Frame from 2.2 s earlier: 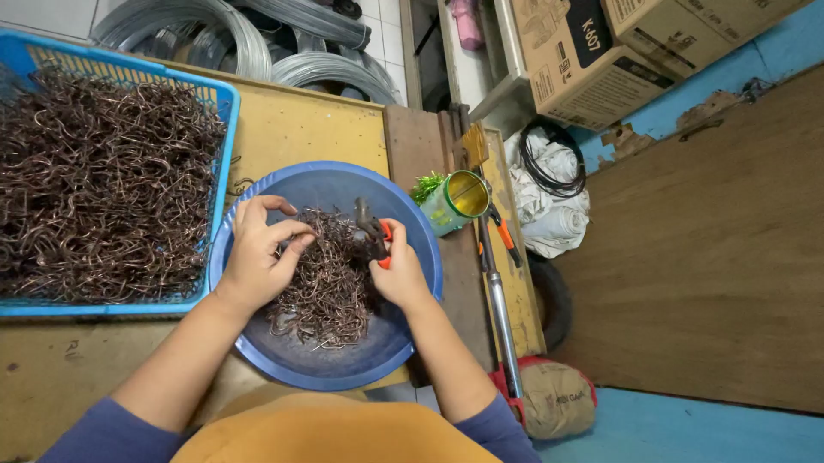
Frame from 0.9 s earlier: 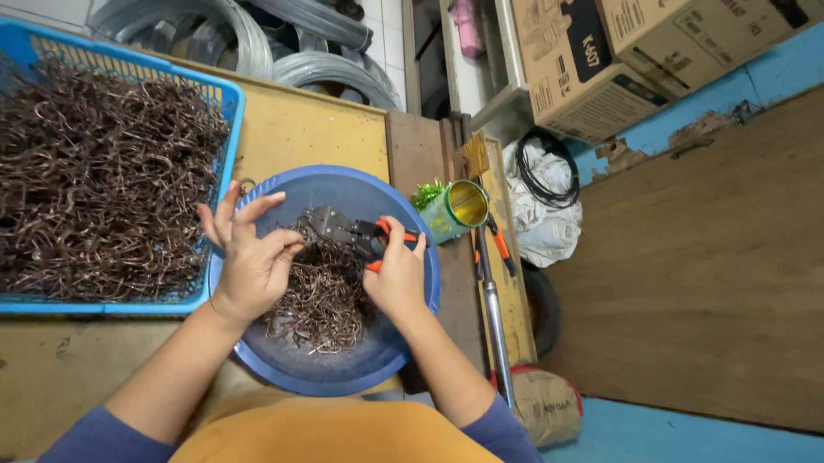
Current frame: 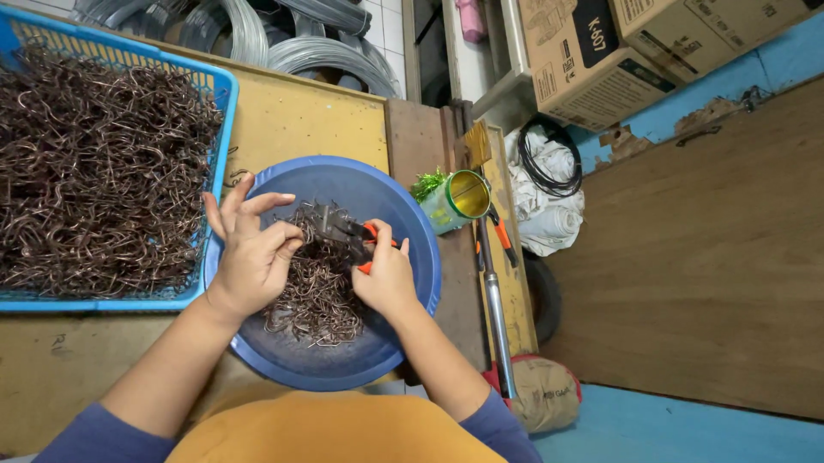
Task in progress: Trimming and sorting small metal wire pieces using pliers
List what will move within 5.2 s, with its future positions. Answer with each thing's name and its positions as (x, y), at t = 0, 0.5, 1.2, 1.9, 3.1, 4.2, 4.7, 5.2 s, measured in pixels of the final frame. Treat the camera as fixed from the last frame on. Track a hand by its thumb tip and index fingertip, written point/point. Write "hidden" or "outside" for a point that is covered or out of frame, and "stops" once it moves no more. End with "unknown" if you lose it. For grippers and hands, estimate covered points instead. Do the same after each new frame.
small bent wire piece: (308, 234) (307, 235) (310, 234) (325, 215) (296, 192) (285, 181) stops
left hand: (307, 242)/(299, 243) (308, 244)/(298, 246) (308, 242)/(303, 248) (327, 222)/(317, 219) (300, 189)/(299, 197) (282, 181)/(291, 184) (274, 180)/(285, 183) (272, 179)/(280, 180)
right hand: (361, 269)/(367, 229) (363, 271)/(369, 229) (363, 270)/(369, 228) (359, 263)/(365, 229) (347, 268)/(350, 270) (346, 260)/(357, 248) (345, 259)/(355, 242) (343, 261)/(357, 248)

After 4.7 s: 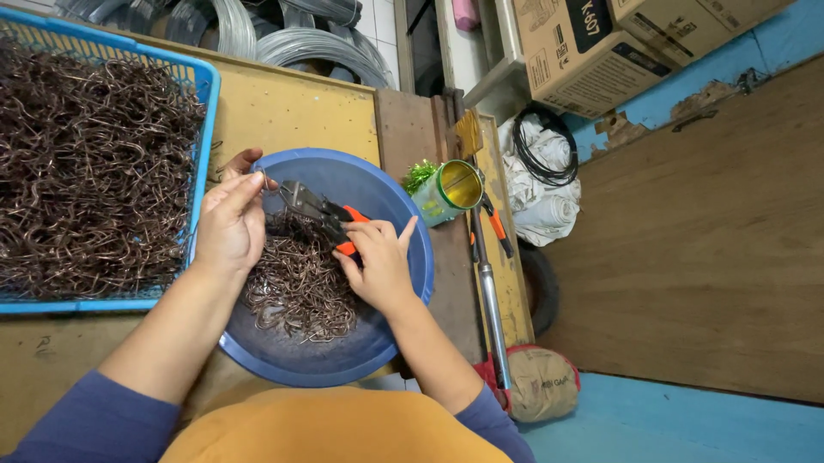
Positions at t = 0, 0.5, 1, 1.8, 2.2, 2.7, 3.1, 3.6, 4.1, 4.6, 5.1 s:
orange-handled cutting pliers: (331, 220) (330, 220) (334, 218) (337, 223) (335, 232) (329, 236) (325, 237) stops
small bent wire piece: (265, 180) (263, 176) (271, 177) (279, 178) (295, 177) (292, 180) (291, 180) (288, 181) (274, 172) stops
left hand: (257, 177)/(269, 180) (256, 176)/(264, 177) (264, 175)/(265, 165) (276, 178)/(288, 184) (301, 193)/(300, 178) (298, 194)/(295, 185) (299, 195)/(294, 191) (294, 193)/(289, 192) (279, 185)/(272, 188) (279, 186)/(273, 188) (275, 187)/(267, 190)
right hand: (335, 256)/(345, 238) (333, 258)/(346, 244) (354, 254)/(356, 242) (350, 260)/(361, 246) (344, 276)/(332, 236) (336, 279)/(323, 264) (332, 280)/(325, 270) (321, 284)/(315, 256) (333, 286)/(334, 282) (334, 280)/(339, 277) (337, 284)/(321, 263)

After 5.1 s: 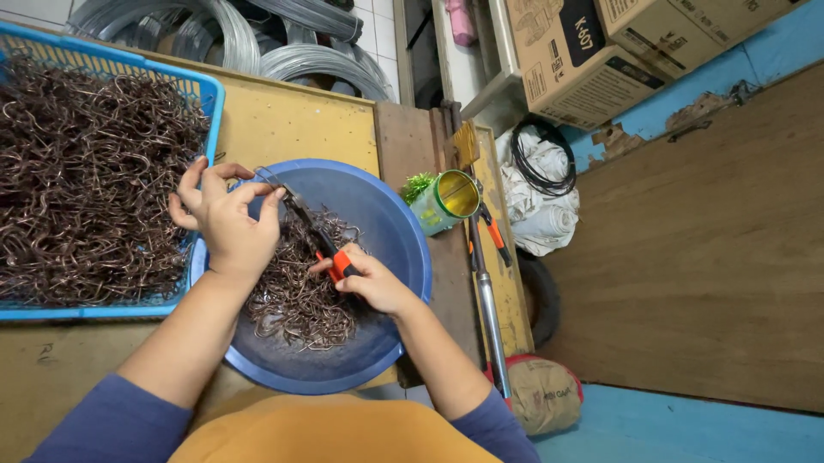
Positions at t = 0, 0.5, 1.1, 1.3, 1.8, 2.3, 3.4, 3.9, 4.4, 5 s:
right hand: (336, 289)/(321, 268) (329, 291)/(330, 289) (338, 295)/(323, 275) (338, 297)/(325, 279) (332, 292)/(323, 277) (335, 299)/(321, 259) (306, 295)/(317, 286) (318, 279)/(326, 278) stops

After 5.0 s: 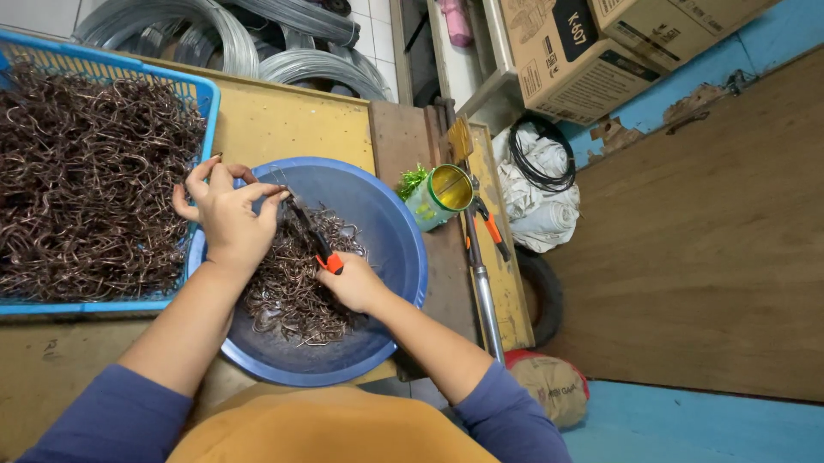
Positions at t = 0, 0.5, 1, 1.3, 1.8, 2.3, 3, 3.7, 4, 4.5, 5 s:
orange-handled cutting pliers: (317, 240) (344, 228) (360, 222) (362, 221) (366, 218) (359, 224) (356, 222) (348, 224) (351, 222) (349, 227) (348, 230)
left hand: (279, 196)/(276, 194) (281, 195)/(277, 192) (283, 223)/(306, 219) (253, 208)/(270, 203) (259, 210)/(273, 202) (306, 247)/(329, 213) (295, 213)/(304, 198) (155, 181)/(153, 156) (148, 171)/(157, 160) (140, 167)/(133, 136) (138, 144)/(122, 134)
right hand: (320, 272)/(326, 274) (335, 262)/(328, 253) (342, 261)/(346, 256) (347, 259)/(332, 255) (353, 240)/(353, 207) (354, 242)/(362, 202) (355, 242)/(365, 205) (349, 243)/(360, 208) (349, 242)/(361, 206) (349, 245)/(359, 209) (349, 247)/(357, 213)

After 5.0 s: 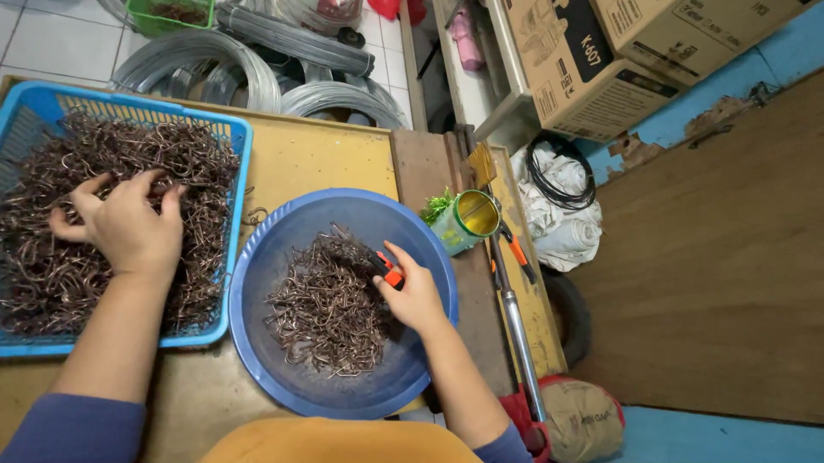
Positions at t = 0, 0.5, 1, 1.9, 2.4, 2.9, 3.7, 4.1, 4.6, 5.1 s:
orange-handled cutting pliers: (375, 261) (375, 262) (373, 259) (383, 255) (379, 250) (368, 254) (356, 258) (354, 258) (352, 263) (358, 269)
small bent wire piece: hidden (287, 242) (335, 274) (321, 256) (317, 242) (312, 241) (298, 239) (302, 244) (301, 244) (309, 247)
left hand: (175, 186)/(159, 177) (292, 257)/(285, 226) (315, 287)/(345, 276) (320, 265)/(319, 265) (312, 255)/(310, 256) (309, 253)/(307, 257) (294, 254)/(291, 258) (298, 256)/(296, 259) (297, 256)/(293, 258) (303, 257)/(301, 263)
right hand: (376, 279)/(383, 244) (376, 282)/(383, 244) (375, 280)/(385, 243) (381, 274)/(393, 239) (376, 277)/(384, 267) (370, 284)/(376, 282) (363, 294)/(378, 284) (361, 296)/(376, 284) (357, 301)/(376, 286) (371, 304)/(383, 283)

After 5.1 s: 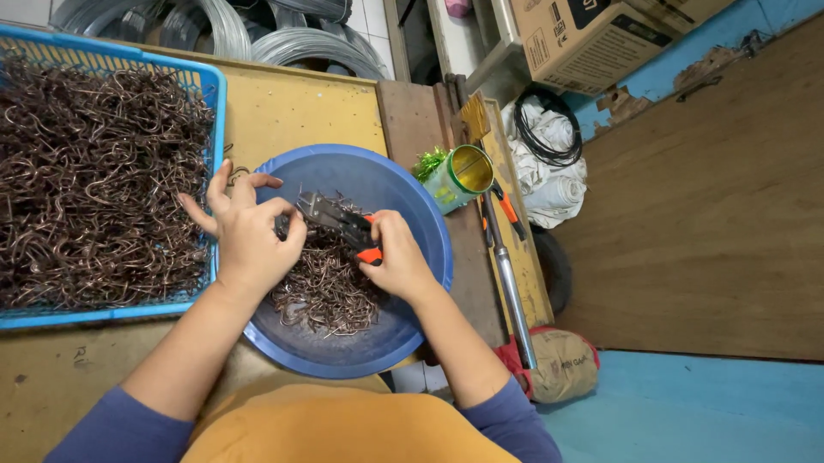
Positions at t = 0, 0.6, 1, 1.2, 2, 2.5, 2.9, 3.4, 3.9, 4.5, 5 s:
orange-handled cutting pliers: (350, 228) (349, 229) (346, 231) (345, 231) (340, 233) (343, 231) (372, 215) (371, 214) stops
left hand: (292, 217)/(291, 223) (294, 215)/(292, 223) (292, 214)/(287, 219) (291, 214)/(285, 221) (289, 216)/(282, 221) (286, 215)/(280, 222) (318, 227)/(312, 233) (311, 219)/(314, 205) (163, 188)/(93, 145) (150, 202)/(130, 182) (143, 171)/(141, 170)
right hand: (365, 264)/(376, 241) (360, 264)/(362, 220) (353, 265)/(357, 231) (351, 262)/(355, 226) (349, 262)/(355, 243) (352, 259)/(354, 239) (369, 241)/(371, 220) (369, 240)/(370, 210) stops

